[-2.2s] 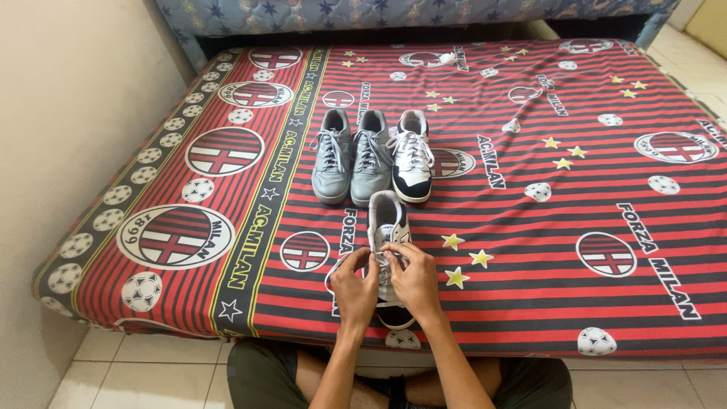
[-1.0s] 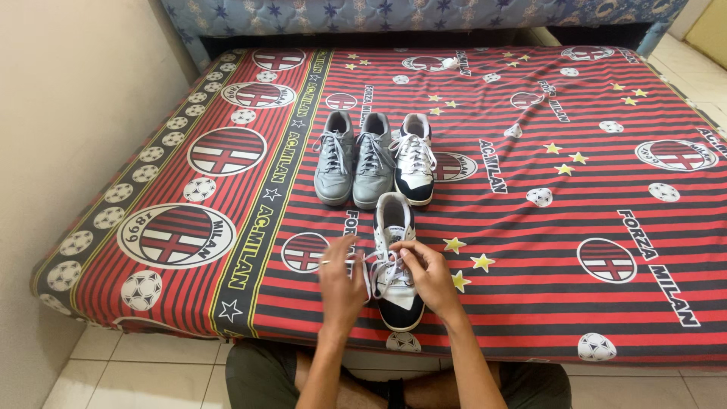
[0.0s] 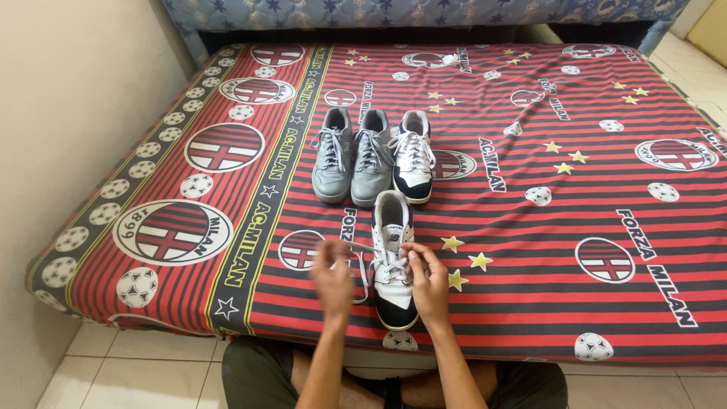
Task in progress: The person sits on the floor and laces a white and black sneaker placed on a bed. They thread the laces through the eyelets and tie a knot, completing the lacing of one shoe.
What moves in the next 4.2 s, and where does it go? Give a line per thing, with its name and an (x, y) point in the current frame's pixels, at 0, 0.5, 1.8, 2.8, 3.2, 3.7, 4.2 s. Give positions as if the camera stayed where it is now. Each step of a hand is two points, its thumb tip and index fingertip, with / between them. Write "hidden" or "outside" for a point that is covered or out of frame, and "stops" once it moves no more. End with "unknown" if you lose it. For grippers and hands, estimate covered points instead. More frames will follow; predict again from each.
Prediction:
white shoelace: (381, 264) (381, 267) (386, 269) (388, 267) (392, 267) (388, 269) (393, 279)
left hand: (341, 240)/(347, 247) (363, 252)/(362, 248) (380, 252)/(374, 254) (381, 264)/(375, 264) (375, 258)/(373, 262) (397, 276)/(392, 263) (393, 290)/(399, 288)
right hand: (410, 253)/(400, 247) (399, 257)/(395, 248) (395, 254)/(397, 250) (409, 268)/(403, 249) (418, 254)/(408, 248) (389, 276)/(388, 262) (420, 284)/(414, 271)

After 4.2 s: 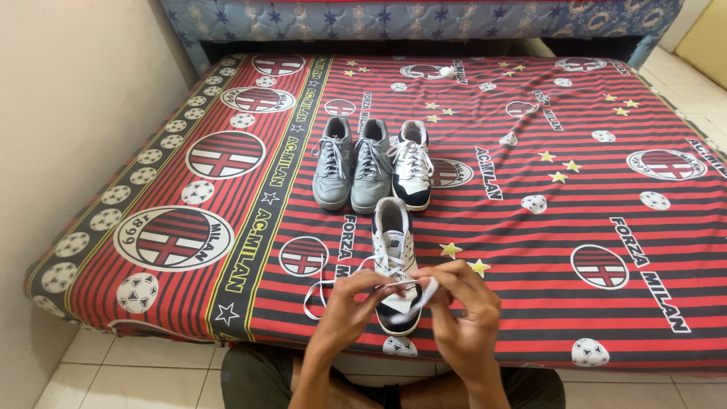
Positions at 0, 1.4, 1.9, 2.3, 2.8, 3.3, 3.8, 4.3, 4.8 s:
white shoelace: (395, 278) (394, 271) (401, 267) (406, 267) (406, 268) (408, 267) (403, 267) stops
left hand: (395, 290)/(401, 288) (382, 255)/(386, 254) (399, 252)/(396, 251) (400, 253)/(402, 251) (402, 253)/(404, 248) (405, 255)/(403, 252) (400, 255)/(397, 251) (388, 251)/(386, 251) (388, 254)/(380, 246)
right hand: (422, 282)/(416, 270) (409, 271)/(398, 273) (408, 249)/(415, 253) (416, 248)/(414, 249) (416, 255)/(411, 254) (419, 254)/(416, 254) (419, 253)/(416, 257) (435, 248)/(429, 247) (437, 243)/(447, 235)

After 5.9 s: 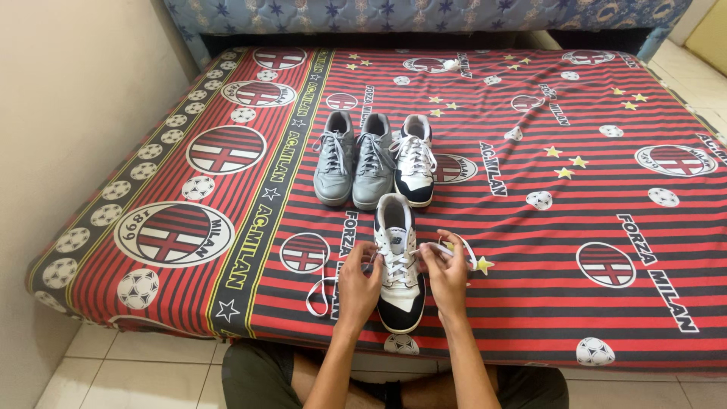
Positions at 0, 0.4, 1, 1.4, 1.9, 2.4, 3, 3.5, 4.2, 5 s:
white shoelace: (400, 265) (399, 264) (407, 263) (407, 263) (408, 263) (423, 248) (466, 265) (442, 280) (394, 258) (392, 261)
left hand: (380, 256)/(377, 249) (373, 255)/(374, 254) (396, 255)/(398, 249) (393, 255)/(397, 246) (400, 253)/(398, 251) (429, 258)/(419, 238) (463, 277)/(459, 271) (437, 285)/(442, 270) (394, 256)/(401, 248) (396, 270)/(406, 264)
right hand: (425, 247)/(437, 232) (429, 248)/(439, 232) (410, 252)/(429, 229) (411, 252)/(427, 227) (418, 249)/(431, 230) (453, 238)/(454, 226) (500, 241)/(501, 220) (488, 240)/(488, 221) (407, 268)/(413, 239) (398, 261)/(393, 256)

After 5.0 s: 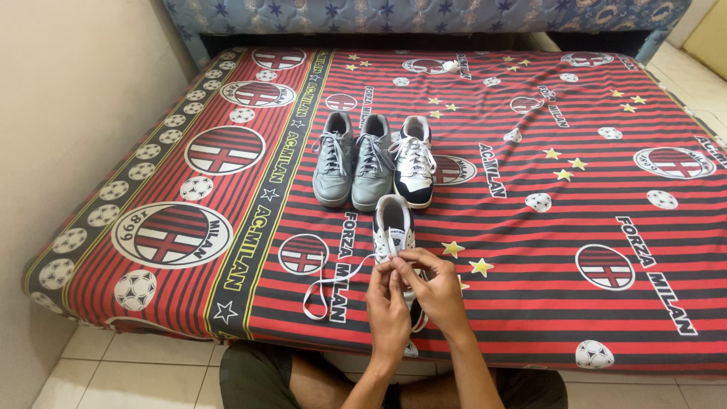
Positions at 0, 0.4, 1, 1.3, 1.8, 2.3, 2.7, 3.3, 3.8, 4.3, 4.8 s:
left hand: (395, 271)/(404, 265) (387, 259)/(381, 254) (388, 248)/(377, 244) (384, 248)/(375, 243) (384, 249)/(376, 241) (384, 251)/(378, 241) (375, 247)/(374, 246) (336, 236)/(325, 224) (302, 234)/(309, 230) (366, 245)/(354, 229) (343, 261)/(335, 253)
right hand: (397, 262)/(392, 257) (428, 236)/(422, 228) (396, 247)/(398, 241) (391, 247)/(393, 241) (392, 248)/(394, 241) (390, 248)/(392, 240) (391, 247)/(392, 240) (423, 245)/(416, 233) (420, 243)/(407, 234) (412, 254)/(407, 232) (412, 253)/(410, 232)

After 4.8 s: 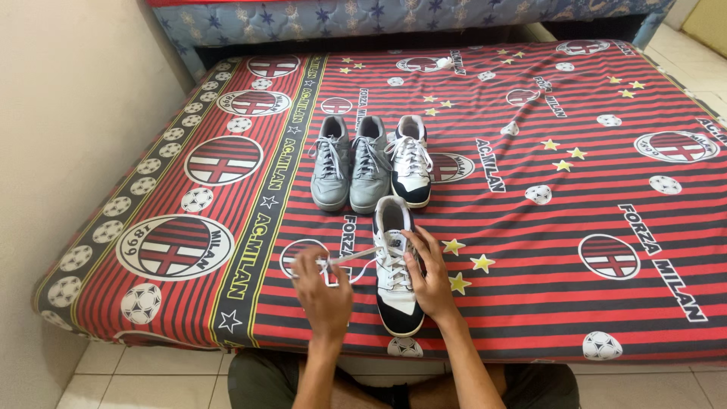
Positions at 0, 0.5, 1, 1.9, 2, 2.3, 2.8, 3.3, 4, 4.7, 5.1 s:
white shoelace: (381, 264) (384, 267) (385, 267) (383, 264) (391, 253) (408, 267) (413, 278) (387, 271) (399, 259) (403, 272) (404, 269)
left hand: (338, 265)/(329, 257) (377, 279)/(384, 287) (375, 265)/(371, 259) (354, 250)/(378, 244) (379, 253)/(398, 253) (391, 277)/(397, 277) (371, 283)/(378, 268) (382, 260)/(387, 250) (397, 246)/(396, 244) (400, 248)/(400, 252) (406, 247)/(402, 247)
right hand: (407, 253)/(405, 232) (408, 254)/(406, 232) (410, 253)/(408, 231) (396, 263)/(395, 253) (399, 266)/(398, 259) (466, 242)/(462, 233) (448, 226)/(434, 227) (386, 271)/(384, 282) (406, 239)/(406, 234) (417, 239)/(407, 228) (414, 249)/(416, 249)

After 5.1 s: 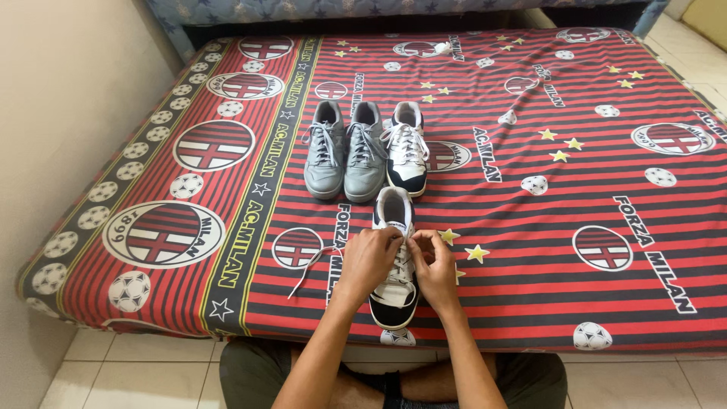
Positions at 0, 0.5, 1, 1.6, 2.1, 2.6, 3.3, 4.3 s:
white shoelace: (400, 261) (399, 255) (407, 247) (405, 248) (396, 253) (415, 248) (454, 251) (388, 255)
left hand: (402, 239)/(398, 239) (396, 240)/(393, 238) (395, 243)/(392, 241) (395, 242)/(394, 239) (370, 242)/(368, 224) (349, 240)/(349, 229) (455, 261)/(450, 244) (390, 259)/(391, 246)
right hand: (410, 241)/(412, 241) (416, 240)/(413, 234) (453, 227)/(445, 233) (443, 232)/(432, 231) (450, 228)/(443, 228) (483, 214)/(481, 212) (500, 250)/(512, 238) (397, 259)/(403, 236)

